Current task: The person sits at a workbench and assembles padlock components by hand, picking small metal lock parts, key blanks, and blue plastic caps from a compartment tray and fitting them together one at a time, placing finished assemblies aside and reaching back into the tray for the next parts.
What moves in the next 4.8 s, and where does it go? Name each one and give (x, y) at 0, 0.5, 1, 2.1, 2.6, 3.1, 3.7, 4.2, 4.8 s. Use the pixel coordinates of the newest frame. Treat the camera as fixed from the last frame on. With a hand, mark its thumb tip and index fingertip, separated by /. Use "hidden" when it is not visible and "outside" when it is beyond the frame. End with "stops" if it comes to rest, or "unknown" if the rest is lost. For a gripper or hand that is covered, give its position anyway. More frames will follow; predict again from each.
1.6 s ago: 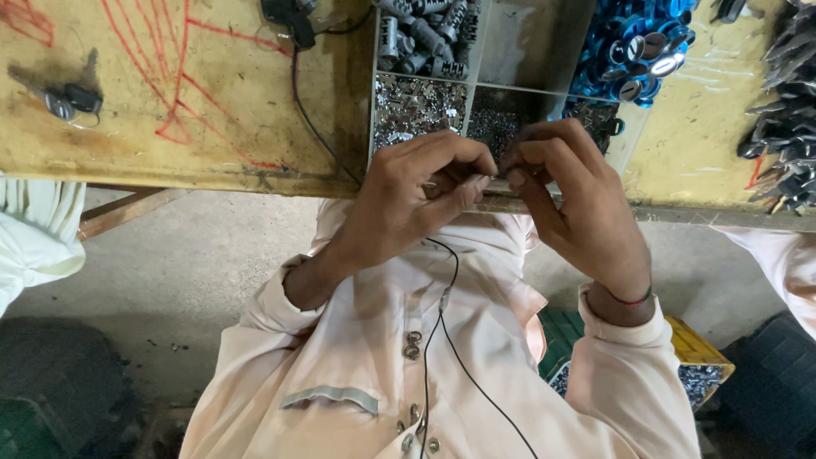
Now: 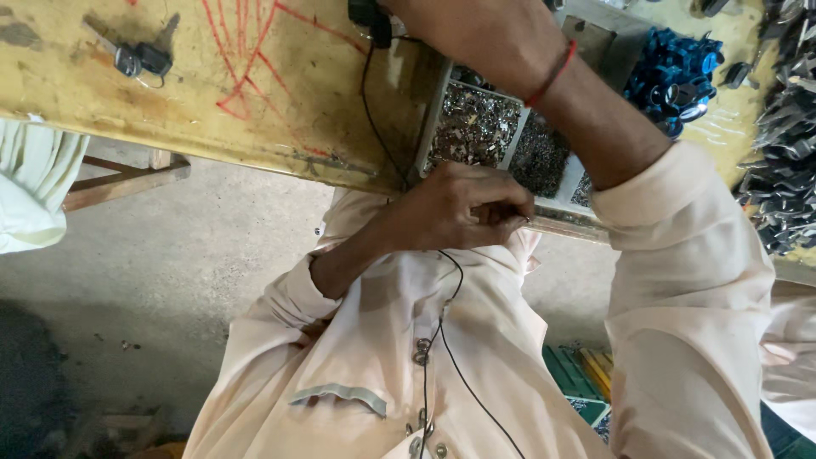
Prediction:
small metal lock part: (528, 218) (528, 223) (526, 216) (533, 218) (531, 217) (531, 215) (554, 208) (543, 206) (541, 209)
left hand: (514, 232)/(525, 209) (515, 231)/(522, 214) (516, 217)/(519, 206) (525, 220)/(525, 210) (521, 219)/(522, 207) (521, 217)/(524, 207) (544, 213)/(551, 204) (534, 209)/(538, 201) (533, 214)/(535, 206)

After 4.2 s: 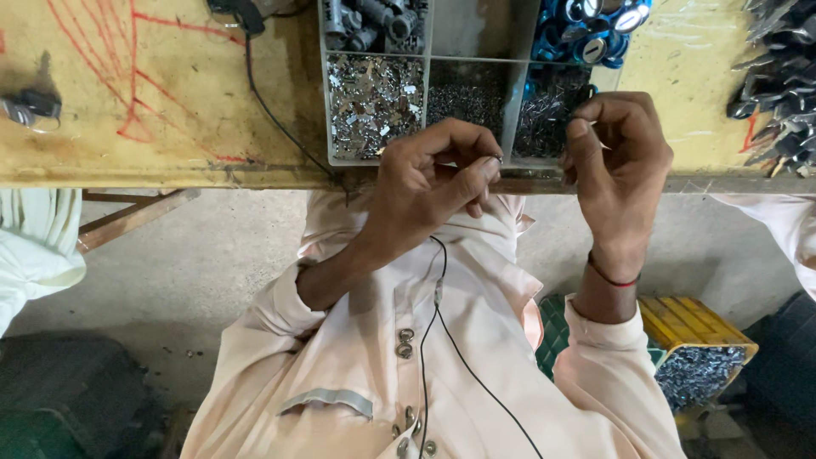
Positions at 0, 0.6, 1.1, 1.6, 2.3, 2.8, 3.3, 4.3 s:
small metal lock part: (498, 161) (496, 165) (496, 171) (494, 172) (489, 190) (475, 194) (451, 193) (449, 174)
tiny metal spring: hidden hidden hidden (552, 122) (493, 192) hidden hidden hidden
grey lock cylinder core: hidden hidden hidden hidden hidden hidden (411, 23) (459, 172)
left hand: (487, 167)/(494, 156) (487, 173)/(491, 162) (487, 179)/(490, 168) (486, 179)/(488, 169) (475, 189)/(484, 181) (468, 197)/(472, 187) (438, 195)/(443, 190) (444, 179)/(432, 179)
right hand: (574, 124)/(579, 123) (554, 129)/(564, 126) (552, 130)/(559, 124) (554, 138)/(564, 133) (496, 202)/(507, 190) (481, 198)/(490, 188) (416, 27)/(429, 12) (481, 168)/(458, 149)

